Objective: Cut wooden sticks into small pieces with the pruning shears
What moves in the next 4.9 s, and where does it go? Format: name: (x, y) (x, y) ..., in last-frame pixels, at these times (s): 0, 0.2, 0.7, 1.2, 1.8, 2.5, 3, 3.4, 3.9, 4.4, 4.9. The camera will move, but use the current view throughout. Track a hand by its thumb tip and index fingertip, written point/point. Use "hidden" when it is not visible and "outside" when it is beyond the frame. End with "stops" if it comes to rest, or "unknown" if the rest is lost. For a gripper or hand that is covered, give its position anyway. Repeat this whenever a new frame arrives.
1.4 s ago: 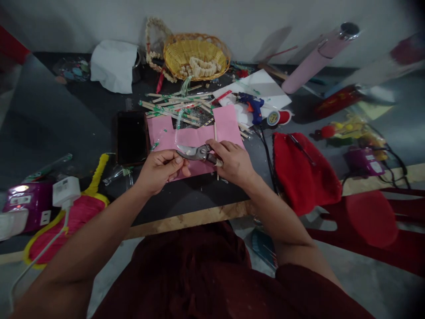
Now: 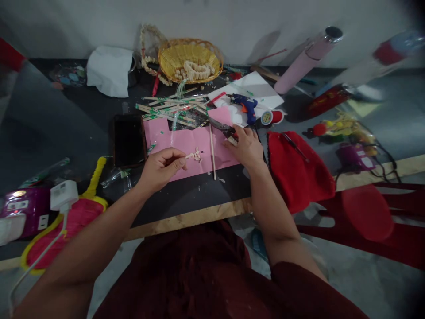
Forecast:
short wooden stick: (188, 157) (190, 163) (191, 167) (189, 162) (189, 160) (193, 166) (192, 165) (192, 164) (193, 165) (182, 153) (182, 152)
left hand: (188, 161)/(187, 160) (190, 165)/(191, 163) (192, 169)/(193, 171) (187, 162)/(189, 163) (188, 163)/(192, 161) (191, 167)/(193, 168) (192, 166)/(193, 166) (191, 166)/(192, 167) (192, 166)/(193, 168) (182, 157)/(184, 154) (183, 155)/(183, 153)
right hand: (225, 143)/(234, 126) (222, 138)/(223, 135) (196, 166)/(195, 179) (206, 156)/(202, 164) (205, 152)/(200, 148) (197, 167)/(195, 168) (198, 164)/(199, 167) (196, 167)/(195, 166) (197, 164)/(197, 166) (213, 146)/(211, 148) (205, 158)/(201, 157)

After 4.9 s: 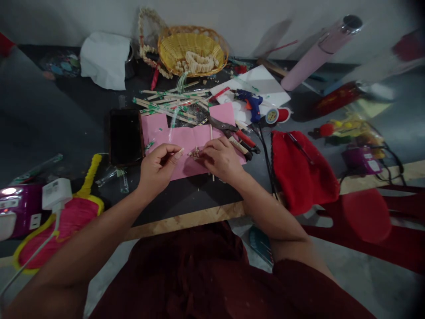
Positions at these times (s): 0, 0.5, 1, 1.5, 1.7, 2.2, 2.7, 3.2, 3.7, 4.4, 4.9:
short wooden stick: (181, 152) (186, 154) (192, 160) (192, 162) (191, 163) (191, 162) (190, 164) (193, 159) (193, 161) stops
left hand: (182, 154)/(182, 152) (186, 158)/(188, 155) (194, 163)/(196, 162) (194, 164)/(196, 163) (195, 165)/(196, 165) (195, 166)/(194, 167) (197, 167)/(194, 169) (195, 163)/(194, 165) stops
right hand: (205, 157)/(202, 156) (199, 158)/(199, 159) (197, 161)/(197, 161) (198, 164)/(196, 158) (199, 165)/(195, 161) (199, 164)/(195, 164) (201, 164)/(193, 167) (203, 157)/(201, 156) (197, 164)/(196, 163) stops

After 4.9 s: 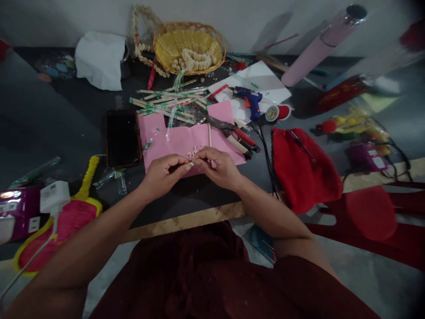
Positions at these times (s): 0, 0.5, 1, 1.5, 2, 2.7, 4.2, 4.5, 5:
short wooden stick: (191, 164) (190, 162) (191, 163) (191, 164) (191, 164) (190, 162) (175, 147) (177, 148) (174, 145)
left hand: (192, 166)/(193, 165) (192, 164)/(193, 166) (192, 166)/(192, 168) (193, 167)/(194, 167) (193, 167)/(194, 168) (191, 166)/(193, 166) (178, 151)/(179, 154) (179, 151)/(180, 153) (176, 150)/(179, 152)
right hand: (196, 162)/(195, 164) (194, 166)/(191, 161) (194, 164)/(192, 164) (195, 165)/(192, 164) (195, 165)/(194, 166) (195, 163)/(193, 165) (231, 143)/(235, 137) (233, 140)/(234, 140) (225, 144)/(220, 132)

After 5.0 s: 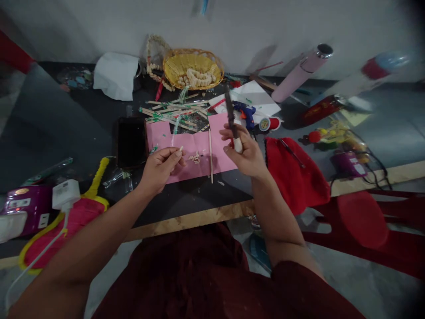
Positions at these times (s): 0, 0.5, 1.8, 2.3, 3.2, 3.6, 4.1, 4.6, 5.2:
pruning shears with red and black handles: (234, 131) (205, 150) (204, 158) (204, 160) (205, 159) stops
short wooden stick: (181, 149) (177, 148) (176, 158) (177, 159) stops
left hand: (182, 152)/(184, 155) (179, 150)/(181, 151) (184, 158)/(186, 166) (185, 158)/(187, 167) (184, 161)/(187, 166) (187, 163)/(188, 169) (187, 159)/(188, 164) (186, 159)/(186, 167) (189, 161)/(188, 168)
right hand: (225, 148)/(221, 139) (213, 165)/(205, 154) (212, 166)/(203, 147) (211, 166)/(201, 149) (209, 166)/(203, 147) (212, 166)/(202, 144) (211, 164)/(204, 148) (211, 165)/(202, 146) (215, 164)/(205, 142)

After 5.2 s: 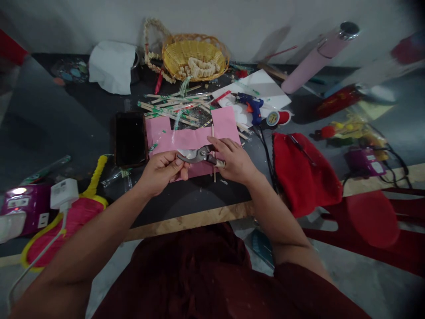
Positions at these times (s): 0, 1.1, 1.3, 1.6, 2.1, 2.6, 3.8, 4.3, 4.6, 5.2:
pruning shears with red and black handles: (209, 157) (237, 134) stops
short wooden stick: (178, 160) (188, 162) (191, 166) (193, 168) (194, 171) (189, 161) (185, 161) (193, 164) (193, 165) (176, 147)
left hand: (189, 161)/(188, 168) (189, 166)/(192, 165) (189, 169)/(193, 170) (192, 169)/(192, 172) (194, 170)/(193, 175) (188, 162)/(189, 162) (189, 162)/(187, 167) (192, 166)/(193, 166) (193, 166)/(193, 167) (176, 150)/(178, 147)
right hand: (217, 162)/(207, 138) (201, 159)/(201, 170) (192, 166)/(195, 179) (197, 166)/(196, 180) (199, 168)/(199, 182) (199, 161)/(196, 161) (214, 144)/(207, 142) (196, 169)/(194, 165) (199, 167)/(196, 167) (212, 146)/(209, 145)

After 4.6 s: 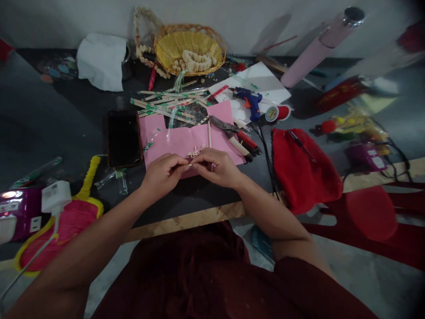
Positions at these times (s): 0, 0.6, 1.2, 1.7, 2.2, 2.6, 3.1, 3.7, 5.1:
short wooden stick: (189, 164) (171, 146) (167, 143) (185, 157) (188, 161) stops
left hand: (189, 166)/(189, 166) (171, 149)/(173, 146) (168, 145)/(170, 143) (185, 159)/(188, 158) (191, 163)/(191, 163) (191, 165)/(191, 165) (190, 164)/(192, 165) (189, 165)/(188, 159) (187, 164)/(186, 163)
right hand: (195, 166)/(192, 166) (209, 144)/(206, 143) (198, 159)/(196, 159) (196, 160)/(194, 162) (194, 163)/(193, 162) stops

